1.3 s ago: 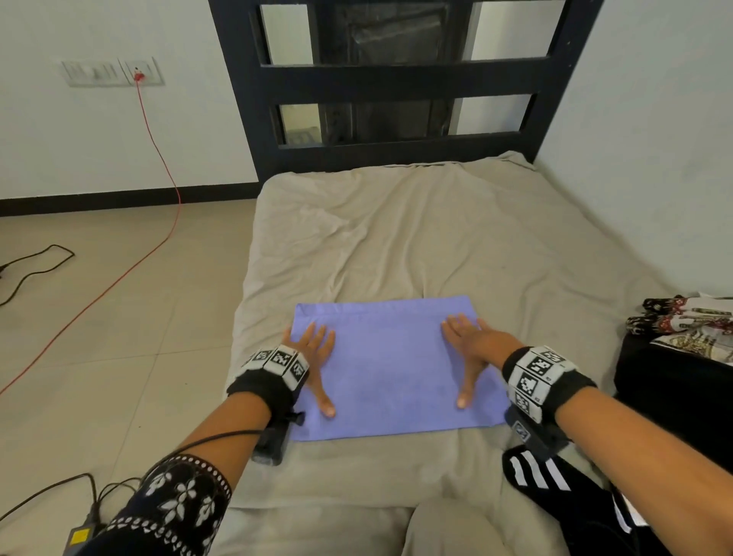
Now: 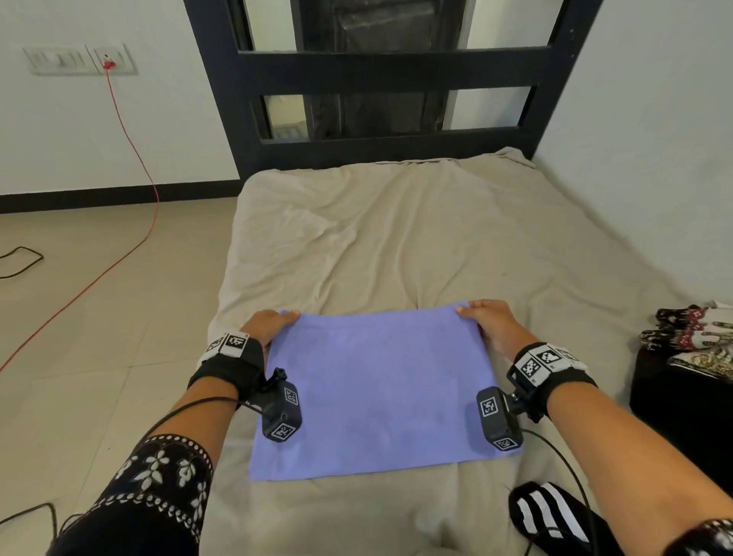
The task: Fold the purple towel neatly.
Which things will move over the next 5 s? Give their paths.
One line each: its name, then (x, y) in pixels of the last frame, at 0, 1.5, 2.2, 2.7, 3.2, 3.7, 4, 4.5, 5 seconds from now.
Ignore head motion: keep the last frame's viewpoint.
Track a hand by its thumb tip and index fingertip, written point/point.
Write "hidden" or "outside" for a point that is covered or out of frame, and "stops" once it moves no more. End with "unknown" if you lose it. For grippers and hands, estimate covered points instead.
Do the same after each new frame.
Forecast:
purple towel: (383, 390) (383, 393) (384, 391) (383, 393) (407, 383) (426, 396) (454, 377) (444, 382) (444, 380)
left hand: (298, 314)/(286, 329) (274, 461)/(256, 460) (267, 468)/(253, 482) (260, 418)/(251, 444) (309, 376)/(312, 384) (392, 298)/(394, 314) (461, 329)/(459, 337) (408, 407)/(384, 380) (407, 332)/(370, 309)
right hand: (455, 314)/(461, 314) (507, 452)/(513, 447) (511, 452)/(518, 448) (493, 426)/(505, 395) (299, 458)/(333, 394) (452, 402)/(442, 368) (502, 436)/(490, 409) (500, 430)/(505, 418) (487, 418)/(489, 401)

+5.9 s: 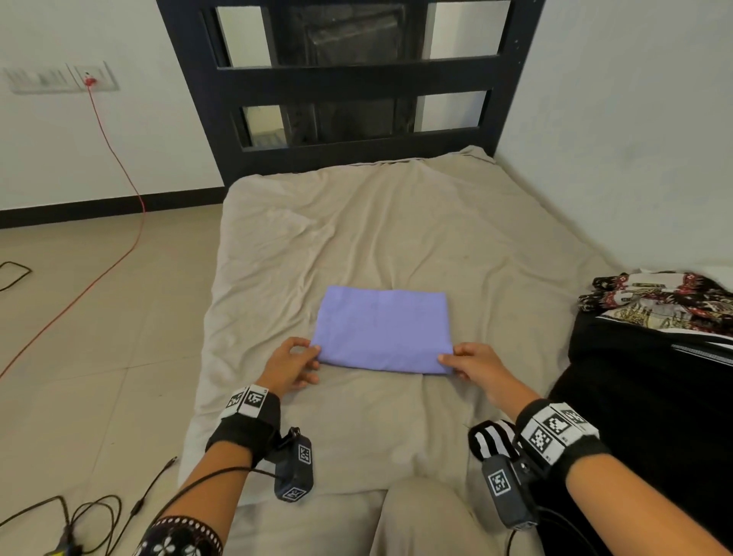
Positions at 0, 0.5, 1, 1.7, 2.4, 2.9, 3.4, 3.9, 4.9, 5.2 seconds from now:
purple towel: (384, 330) (385, 342) (379, 338) (386, 341) (386, 342) (385, 340) (386, 341) (388, 341) (335, 268) (303, 225)
left hand: (319, 344)/(312, 348) (330, 376)/(318, 390) (368, 375)/(362, 311) (345, 371)/(312, 343) (325, 380)/(312, 396) (322, 329)/(312, 350) (326, 306)/(320, 312) (326, 303)/(319, 312) (285, 264)/(281, 266) (259, 226)/(249, 226)
right hand: (439, 360)/(447, 362) (450, 366)/(460, 368) (377, 379)/(370, 306) (442, 363)/(461, 345) (453, 376)/(465, 382) (440, 321)/(451, 335) (436, 299)/(442, 310) (441, 301)/(443, 308) (388, 263)/(393, 257) (354, 219)/(358, 210)

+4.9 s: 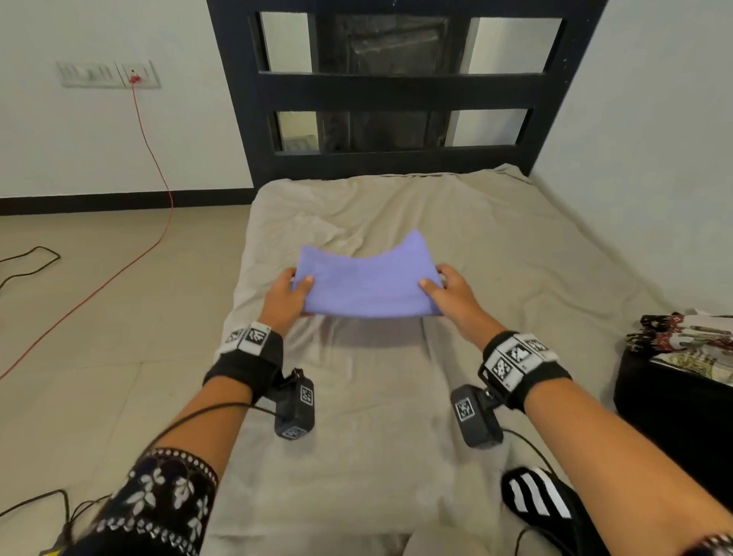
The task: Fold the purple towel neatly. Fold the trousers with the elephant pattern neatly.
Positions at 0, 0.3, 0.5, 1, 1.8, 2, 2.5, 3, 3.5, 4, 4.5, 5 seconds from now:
purple towel: (366, 284) (334, 235) (333, 255) (334, 254) (365, 275) stops
elephant-pattern trousers: (687, 342) (687, 342) (687, 342) (687, 342) (687, 342) (687, 342) (687, 342) (687, 342) (687, 342) (687, 342) outside (698, 355)
left hand: (315, 276)/(309, 277) (288, 233)/(278, 231) (293, 274)/(289, 262) (300, 271)/(283, 261) (672, 355)/(660, 352) outside outside outside outside outside outside outside
right hand: (422, 283)/(426, 276) (387, 232)/(391, 223) (384, 264)/(384, 244) (380, 268)/(390, 252) outside outside outside outside outside outside outside outside

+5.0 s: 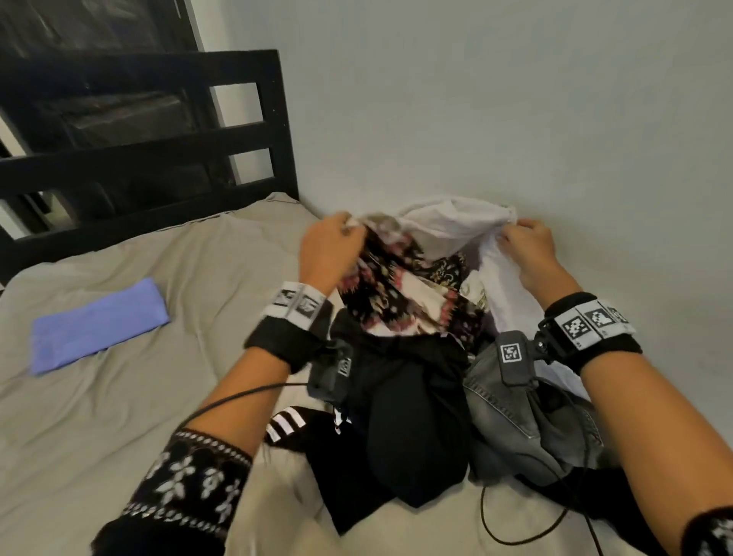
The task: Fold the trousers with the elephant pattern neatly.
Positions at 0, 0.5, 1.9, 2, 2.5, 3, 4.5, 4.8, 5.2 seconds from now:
elephant-pattern trousers: (403, 287) (223, 249) (167, 381) (180, 384) (185, 379) (155, 372) (44, 339) (25, 333) outside
white garment: (481, 241) (316, 279) stops
black garment with white stripes: (378, 401) (378, 401) (308, 435) (290, 433) (291, 426) (290, 425) (227, 424) stops
left hand: (357, 224)/(355, 229) (30, 198)/(24, 185) (49, 368)/outside (95, 375)/(20, 379) (180, 397)/(171, 404) (62, 351)/(58, 362) outside outside outside
right hand: (498, 231)/(505, 222) (369, 302)/(378, 276) (283, 410)/(281, 404) (245, 388)/(242, 388) (248, 382)/(261, 358) (270, 398)/(271, 387) (54, 260)/(86, 270) (32, 185)/(81, 214) outside

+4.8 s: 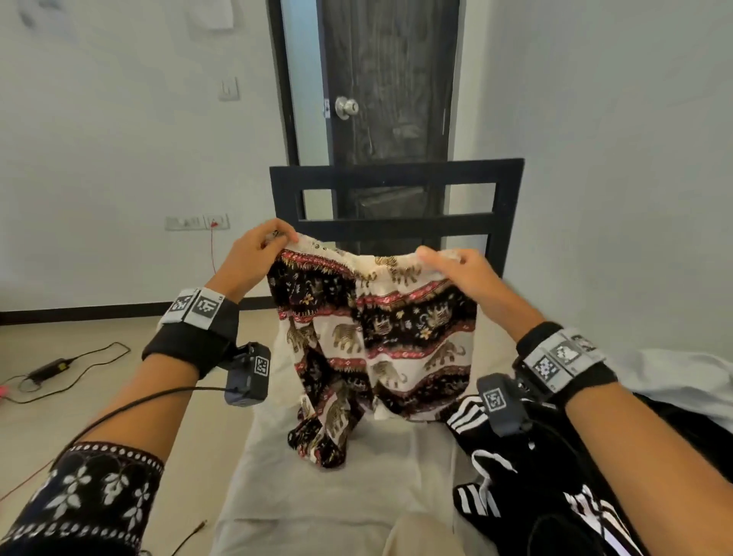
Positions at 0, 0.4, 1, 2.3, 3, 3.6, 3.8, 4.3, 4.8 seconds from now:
elephant-pattern trousers: (369, 338) (376, 298) (376, 192) (397, 292) (374, 253) (377, 214) (367, 207) (320, 250) (308, 248)
left hand: (286, 233)/(298, 240) (273, 175)/(273, 174) outside (400, 124)/(400, 101) (399, 29)/(375, 39) outside outside outside outside
right hand: (417, 254)/(421, 274) (454, 171)/(450, 171) outside (411, 94)/(390, 71) (402, 68)/(431, 64) (404, 159)/(390, 161) (419, 119)/(390, 142) (336, 185)/(332, 199) (345, 321)/(338, 321)

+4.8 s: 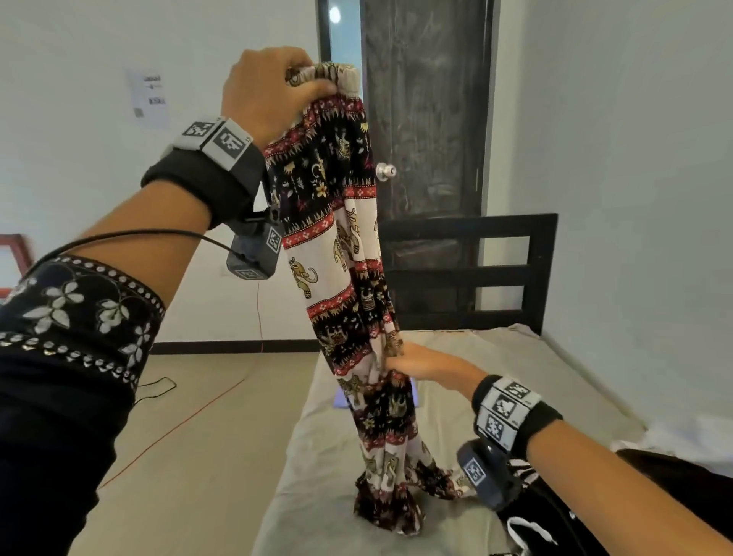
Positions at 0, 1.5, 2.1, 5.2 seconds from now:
elephant-pattern trousers: (349, 298) (312, 339) (296, 337) (427, 421)
left hand: (338, 77)/(317, 75) (310, 115)/(289, 116) (257, 123)/(244, 127) (249, 488)/(261, 477)
right hand: (379, 366)/(372, 365) (345, 376)/(342, 383) (346, 425)/(349, 388) (571, 434)/(578, 436)

